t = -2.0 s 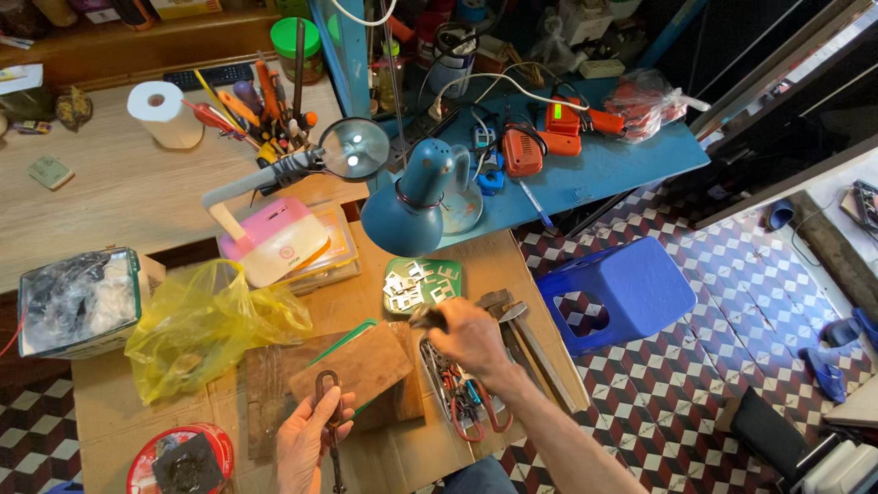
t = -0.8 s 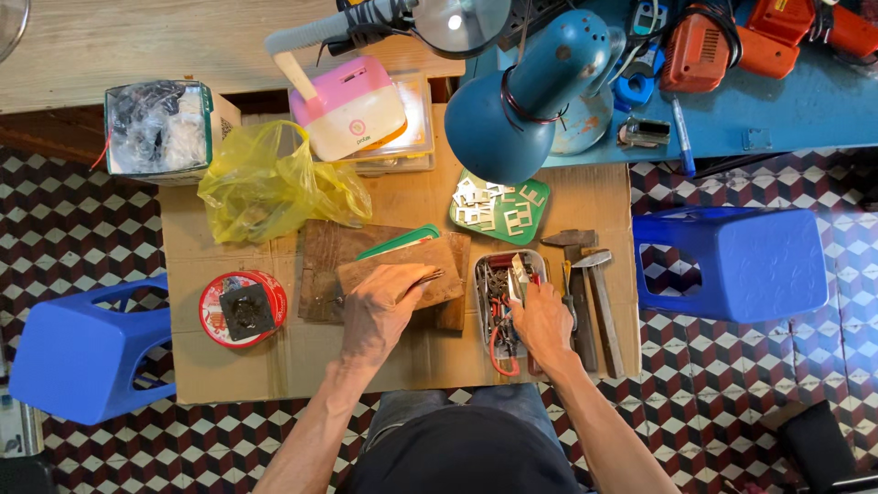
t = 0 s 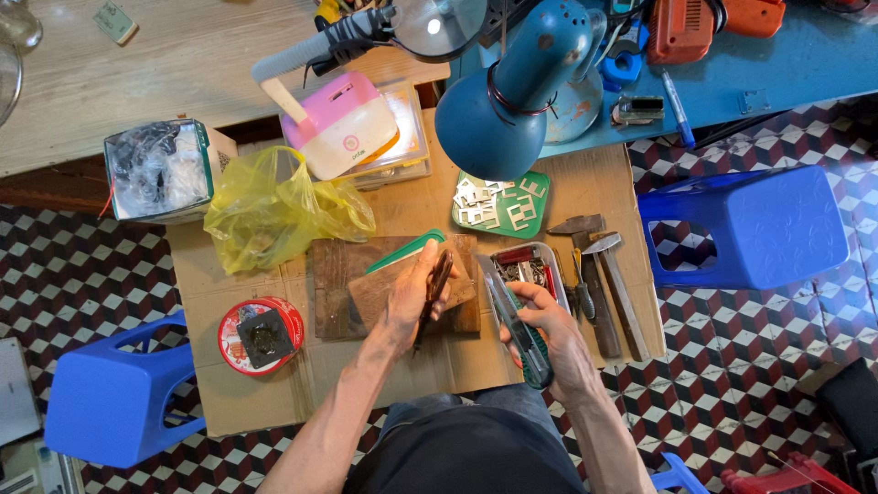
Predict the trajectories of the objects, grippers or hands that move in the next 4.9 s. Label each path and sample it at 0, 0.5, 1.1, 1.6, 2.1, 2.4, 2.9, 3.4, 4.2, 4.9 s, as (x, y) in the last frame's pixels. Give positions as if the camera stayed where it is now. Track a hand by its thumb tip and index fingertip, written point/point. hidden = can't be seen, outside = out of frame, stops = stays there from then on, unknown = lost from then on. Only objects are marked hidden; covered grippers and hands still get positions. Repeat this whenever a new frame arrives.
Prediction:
copper wire loop soldering element: (434, 292) (448, 262) (435, 244) (429, 242) (427, 242) (430, 243) (435, 249) (448, 252) (436, 271) (427, 289)
green utility knife: (519, 329) (503, 318) (482, 318) (476, 313) (480, 322) (484, 322) (482, 326) (499, 333) (494, 329) (515, 343)
left hand: (428, 244)/(453, 278) (428, 207)/(448, 261) (414, 201)/(440, 247) (399, 197)/(429, 245) (399, 193)/(426, 242) (412, 204)/(421, 218) (424, 227)/(415, 187) (432, 217)/(441, 206) (432, 233)/(433, 259) (439, 297)/(447, 267)
right hand: (527, 310)/(507, 292) (497, 273)/(467, 266) (473, 255)/(447, 229) (460, 250)/(433, 229) (466, 256)/(435, 241) (471, 259)/(449, 240) (467, 266)/(451, 272) (472, 262)/(467, 287) (465, 267)/(452, 284) (484, 289)/(480, 306)

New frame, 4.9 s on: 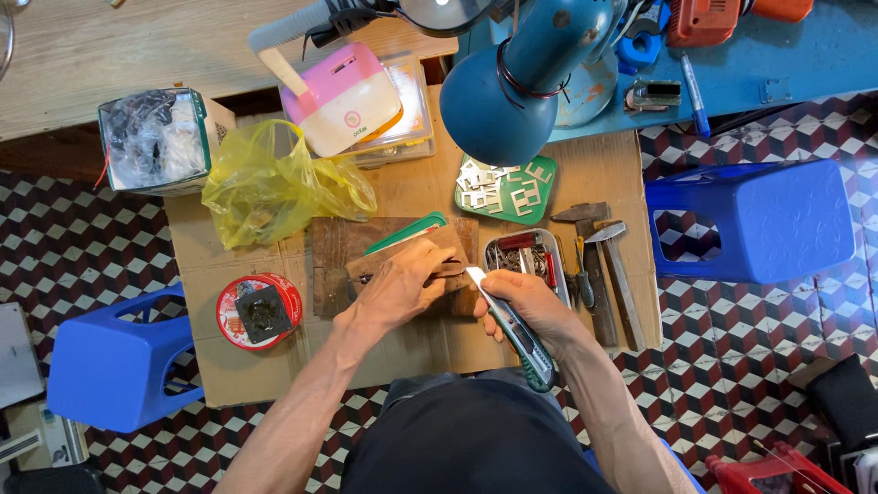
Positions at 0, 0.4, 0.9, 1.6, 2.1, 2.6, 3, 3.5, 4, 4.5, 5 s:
green utility knife: (516, 333) (524, 344) (517, 319) (528, 313) (534, 314) (535, 314) (534, 315) (535, 324) (538, 322) (540, 321) hidden
left hand: (440, 283)/(450, 253) (421, 277)/(441, 272) (415, 280)/(424, 277) (418, 277)/(422, 276) (416, 278)/(422, 278) (416, 281)/(422, 280) stops
right hand: (486, 277)/(482, 294) (489, 290)/(478, 301) (463, 300)/(463, 291) (467, 301)/(465, 291) (468, 299)/(469, 292) (467, 301)/(471, 296) (467, 302)/(471, 297) (476, 309)/(475, 304) (469, 307)/(472, 301) stops

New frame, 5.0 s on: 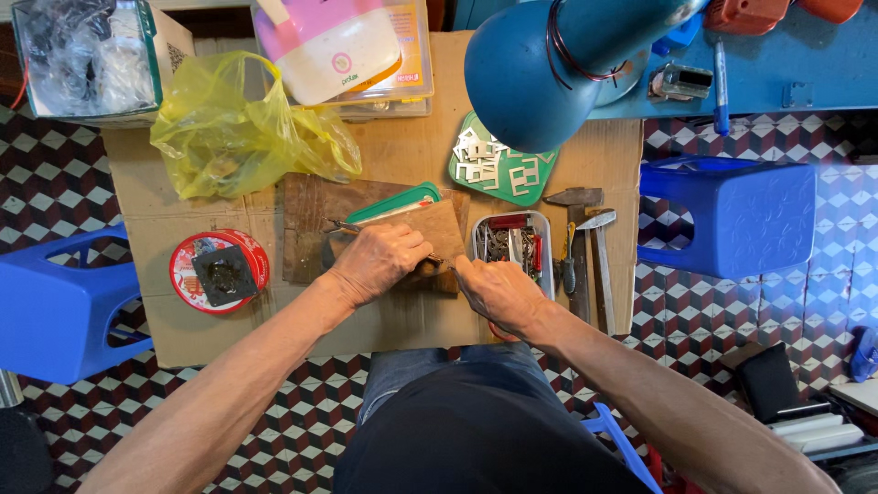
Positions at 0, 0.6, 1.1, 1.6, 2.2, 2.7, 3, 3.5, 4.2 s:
copper wire loop soldering element: (417, 254) (419, 251) (423, 248) (427, 248) (427, 248) (442, 251) (370, 242) (344, 233) (316, 223)
green utility knife: hidden hidden (544, 295) (553, 286) (565, 278) hidden hidden hidden hidden
left hand: (413, 254)/(418, 251) (415, 250)/(420, 250) (421, 251)/(425, 249) (428, 249)/(432, 249) (432, 249)/(436, 249) (443, 256)/(443, 248) (389, 245)/(384, 239) unknown
right hand: (467, 276)/(472, 273) (466, 272)/(471, 268) (476, 270)/(478, 266) (475, 269)/(472, 259) (501, 259)/(484, 243) (526, 259)/(539, 235) (435, 220)/(439, 202) outside outside

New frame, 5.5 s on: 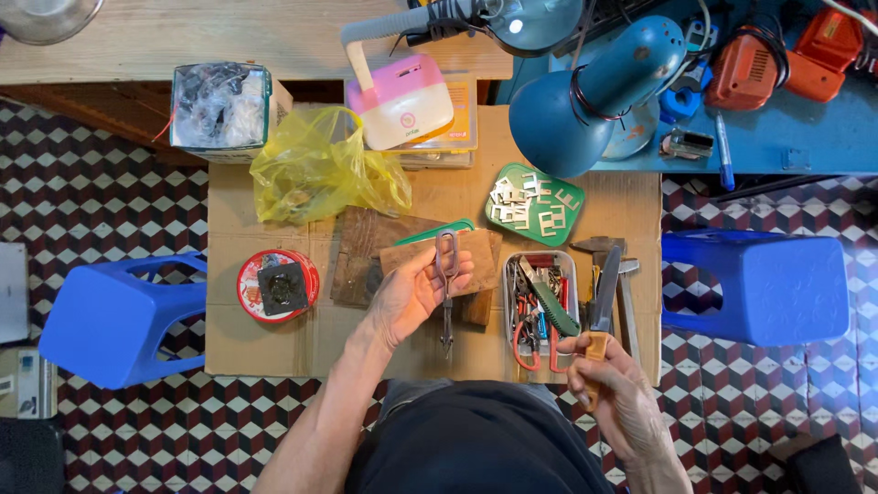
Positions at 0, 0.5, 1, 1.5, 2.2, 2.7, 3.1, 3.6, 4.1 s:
copper wire loop soldering element: (447, 281) (450, 276) (466, 261) (527, 231) (523, 239) (462, 267) (471, 277) (473, 239) (451, 227)
orange-handled knife: (599, 329) (568, 352) (545, 347) (564, 321) (561, 317) (516, 326) (514, 311) (519, 302) (507, 299)
left hand: (430, 248)/(455, 246) (459, 257)/(468, 241) (471, 258)/(476, 228) (530, 226)/(533, 200) (528, 233)/(531, 208) (469, 276)/(471, 248) (472, 291)/(483, 259) (486, 284)/(477, 256) (466, 216)/(484, 217)
right hand: (586, 363)/(582, 346) (588, 355)/(548, 348) (549, 321)/(532, 312) (583, 293)/(562, 271) (582, 295)/(553, 279) (520, 294)/(503, 304) (504, 283)/(497, 296) (517, 269)/(504, 272) (514, 261)/(489, 264)

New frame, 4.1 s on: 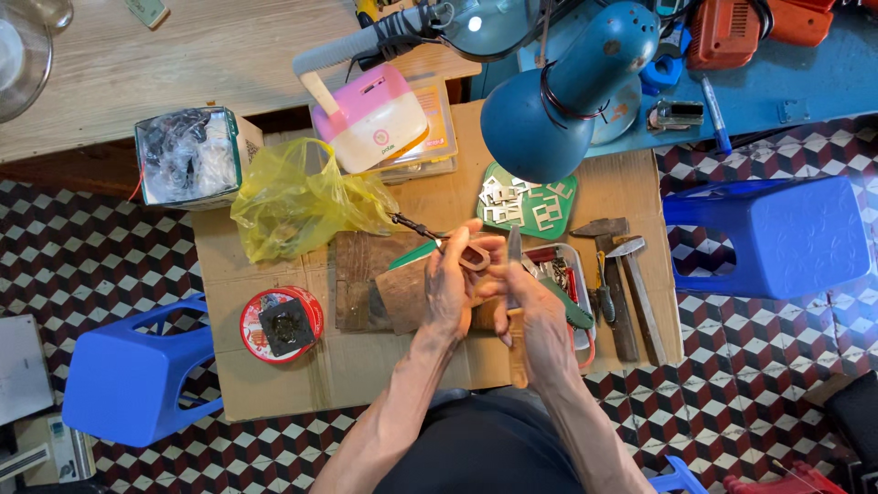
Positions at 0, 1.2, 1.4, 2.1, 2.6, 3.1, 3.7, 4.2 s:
copper wire loop soldering element: (446, 243) (461, 226) (466, 219) (456, 197) (428, 198) (423, 202) (423, 208) (430, 195)
orange-handled knife: (516, 310) (513, 294) (516, 283) (515, 271) (476, 238) (473, 237) (467, 246) (467, 249)
left hand: (459, 230)/(479, 226) (450, 194)/(461, 213) (458, 185)/(460, 206) (456, 167)/(467, 190) (411, 174)/(438, 199) (411, 176)/(432, 205) (413, 181)/(432, 215) (426, 177)/(444, 214)
right hand: (516, 273)/(492, 277) (505, 249)/(492, 226) (501, 238)/(486, 213) (502, 231)/(487, 209) (480, 246)/(483, 250) (475, 242)/(475, 250) (472, 252)/(478, 266) (472, 255)/(468, 289)

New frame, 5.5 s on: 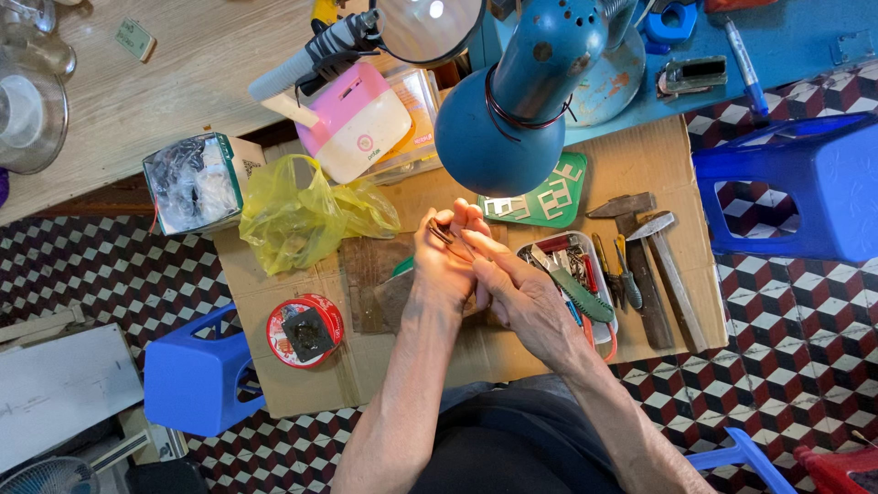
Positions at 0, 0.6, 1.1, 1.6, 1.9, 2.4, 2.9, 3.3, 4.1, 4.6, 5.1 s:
copper wire loop soldering element: (443, 235) (446, 239) (447, 241) (457, 257) (463, 256) (476, 259) (476, 261) (476, 271) (465, 273) (457, 277) (444, 275)
orange-handled knife: (473, 257) hidden hidden hidden hidden (521, 339) (519, 324) (518, 313) hidden hidden (542, 321)
left hand: (430, 210)/(444, 220) (434, 206)/(444, 227) (436, 211)/(448, 234) (447, 210)/(462, 213) (454, 214)/(454, 241) (463, 223)/(467, 247) (461, 232)/(480, 243) (438, 271)/(477, 265) (444, 297)/(460, 269) (434, 305)/(455, 267) (449, 294)/(463, 282)
right hand: (483, 266)/(470, 236) (477, 273)/(460, 246) (479, 278)/(466, 252) (483, 301)/(468, 266) (487, 300)/(472, 268) (493, 297)/(480, 269) (495, 301)/(481, 276) (517, 320)/(501, 286) (518, 333)/(501, 299) (512, 336)/(494, 303) (495, 339)/(493, 298)

